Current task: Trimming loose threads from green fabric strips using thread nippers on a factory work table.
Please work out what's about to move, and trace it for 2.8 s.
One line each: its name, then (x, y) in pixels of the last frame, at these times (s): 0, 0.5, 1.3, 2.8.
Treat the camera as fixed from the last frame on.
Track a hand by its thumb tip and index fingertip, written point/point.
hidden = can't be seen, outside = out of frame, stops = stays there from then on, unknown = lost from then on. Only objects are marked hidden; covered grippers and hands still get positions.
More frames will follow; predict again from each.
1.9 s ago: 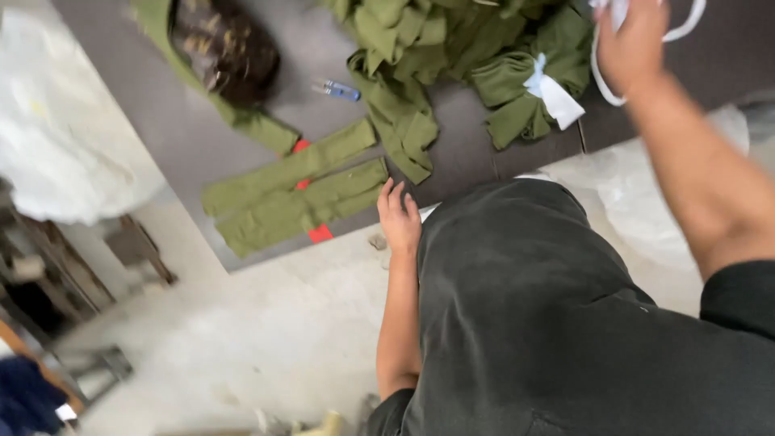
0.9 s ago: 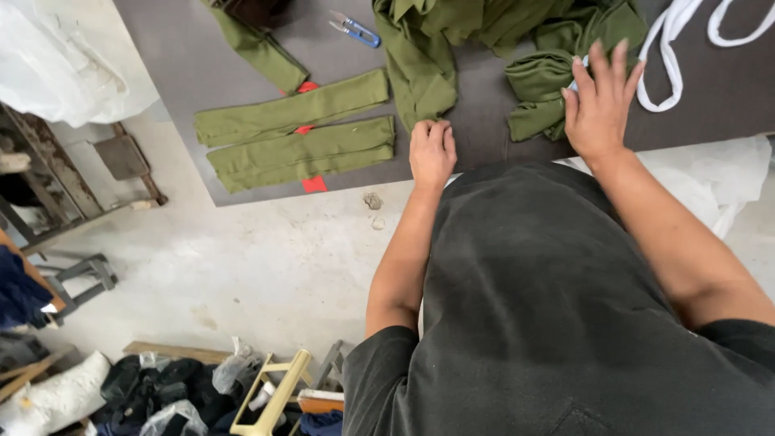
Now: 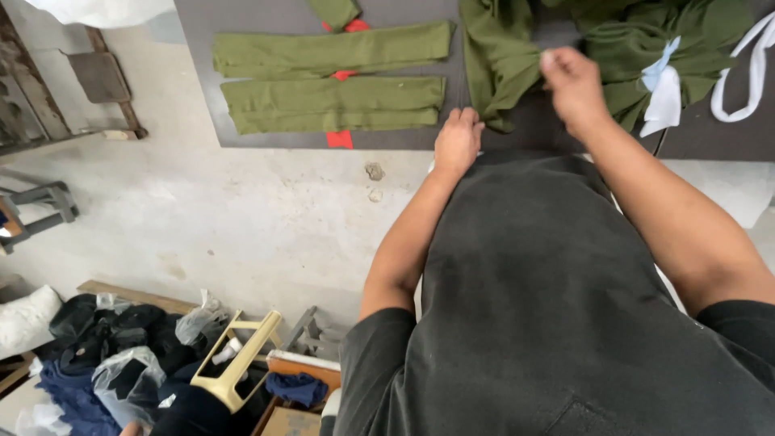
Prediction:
blue thread nippers: outside outside outside (455, 197)
green fabric strip: (500, 70) (547, 86) (489, 88) (505, 162)
left hand: (481, 124)/(474, 125) (451, 121)/(444, 124) outside (473, 178)/(487, 168)
right hand: (544, 55)/(541, 66) (631, 62)/(633, 79) (502, 63)/(493, 36) (533, 193)/(534, 179)

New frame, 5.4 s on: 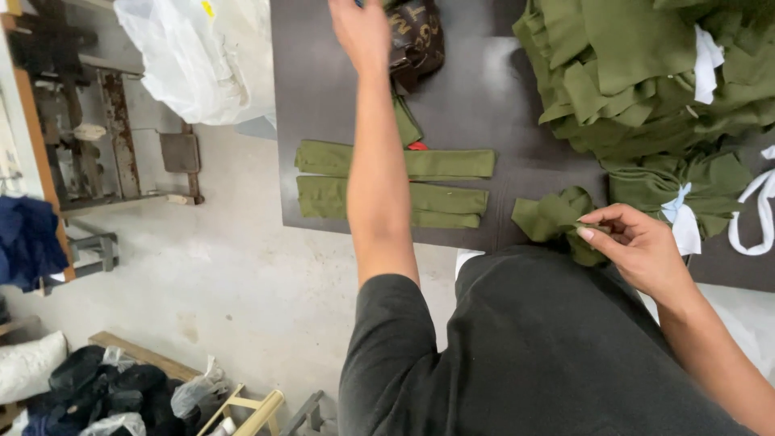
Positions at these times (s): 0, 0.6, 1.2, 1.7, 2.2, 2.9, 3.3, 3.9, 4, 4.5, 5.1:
blue thread nippers: hidden (538, 263) (557, 280) (574, 295) (559, 273) (599, 284) (596, 275) (595, 272) stops
green fabric strip: (561, 220) (562, 247) (584, 258) (590, 259) (581, 251) (577, 248) stops
left hand: outside (561, 265)/(566, 256) (593, 304)/(585, 258) (595, 291)/(594, 285) (578, 273)/(576, 271) (598, 298)/(591, 259) (594, 289)/(591, 251) (594, 287)/(589, 250) stops
right hand: (584, 232)/(583, 223) (582, 260)/(580, 247) (617, 263)/(611, 254) (610, 292)/(607, 284) (604, 276)/(602, 265) (607, 264)/(612, 248) stops

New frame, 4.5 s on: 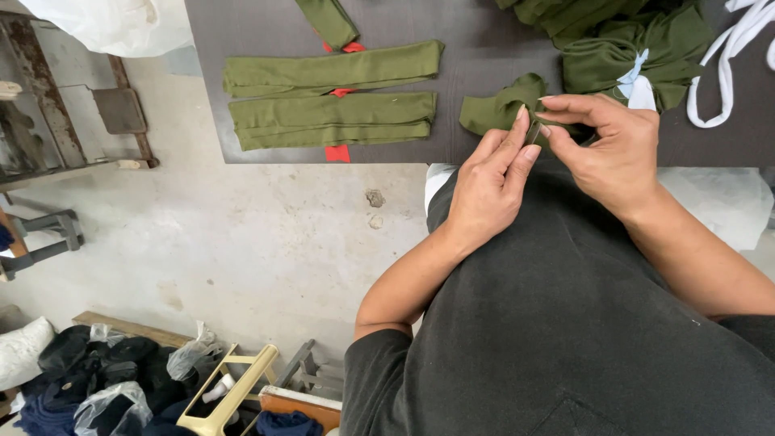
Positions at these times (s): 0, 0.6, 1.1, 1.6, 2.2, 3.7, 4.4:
blue thread nippers: (530, 136) (529, 132) (527, 124) (527, 124) (525, 125) (494, 140) (489, 139)
green fabric strip: (511, 105) (513, 105) (516, 104) (516, 105) (513, 107) (541, 130) (531, 131)
left hand: (531, 153)/(525, 112) (530, 147)/(526, 114) (522, 137)/(526, 110) (526, 139)/(526, 111) (526, 140)/(524, 114) (524, 146)/(517, 114) (515, 145)/(507, 113)
right hand: (544, 120)/(550, 100) (548, 118)/(547, 99) (547, 115)/(550, 91) (549, 114)/(546, 94) (549, 118)/(543, 93) (557, 129)/(546, 134) (553, 139)/(542, 135)

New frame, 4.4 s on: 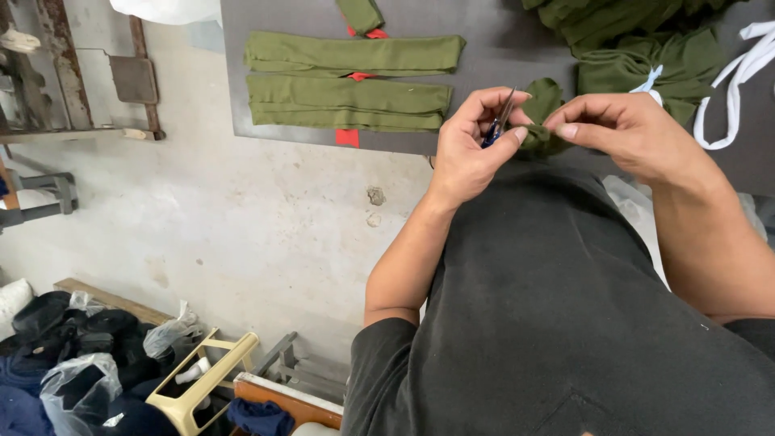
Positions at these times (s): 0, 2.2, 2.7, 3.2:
blue thread nippers: (499, 121) (479, 114) (463, 103) (496, 118)
green fabric strip: (540, 119) (508, 157) (503, 155) (549, 136)
left hand: (523, 129)/(520, 97) (492, 119)/(495, 98) (479, 107)/(487, 91) (515, 114)/(512, 99)

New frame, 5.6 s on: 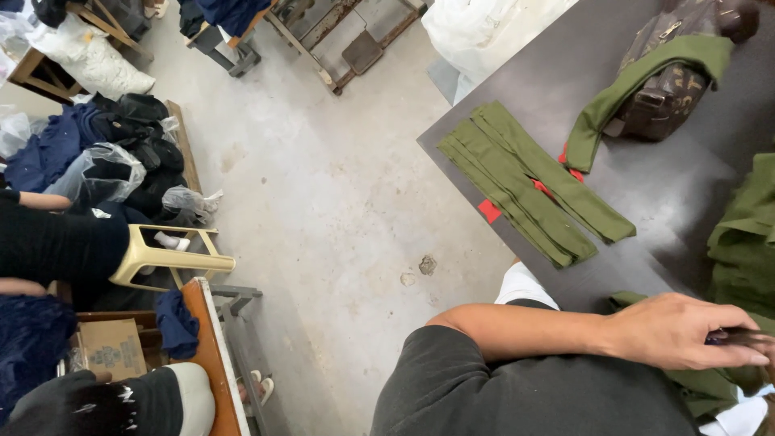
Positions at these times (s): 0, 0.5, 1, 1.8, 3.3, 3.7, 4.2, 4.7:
blue thread nippers: (731, 337) (712, 326) (713, 328) (712, 328) (711, 330) (709, 327) (707, 308) (709, 301)
green fabric strip: (705, 383) (705, 375) (709, 378) (705, 380) (706, 381) (708, 375) (704, 362) (712, 349)
left hand: (754, 360)/(752, 342) (734, 340)/(725, 331) (735, 344)/(728, 338) (732, 343)/(727, 335) (732, 346)/(725, 339) (730, 341)/(725, 333) (732, 322)/(728, 311) (731, 316)/(724, 307)

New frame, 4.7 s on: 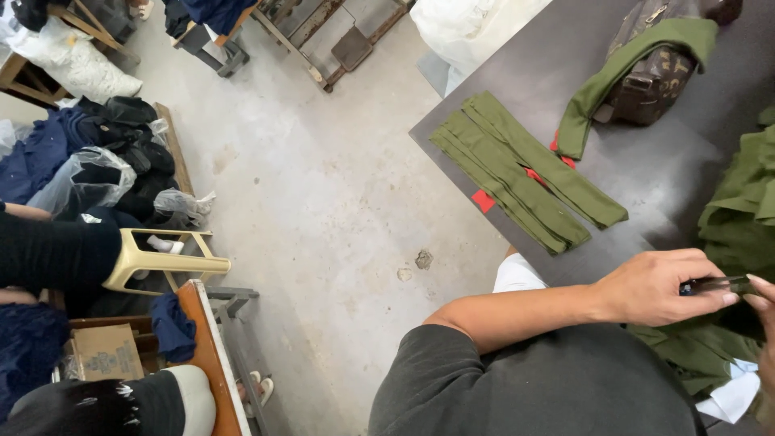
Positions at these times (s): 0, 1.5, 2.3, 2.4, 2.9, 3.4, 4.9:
blue thread nippers: (705, 286) (688, 253) (695, 257) (703, 260) (693, 253) (695, 261) (696, 277)
green fabric strip: (708, 333) (728, 315) (725, 315) (725, 316) (722, 314) (720, 315) (726, 324)
left hand: (727, 300)/(720, 291) (725, 257)/(704, 268) (728, 266)/(737, 267) (735, 275)/(742, 271) (725, 261)/(714, 271) (728, 271)/(719, 280) (728, 286)/(718, 291)
right hand: (762, 297)/(748, 280) (743, 278)/(736, 281) (753, 287)/(737, 285) (750, 287)/(735, 286) (746, 288)/(731, 286) (743, 289)/(729, 287) (744, 296)/(737, 303)

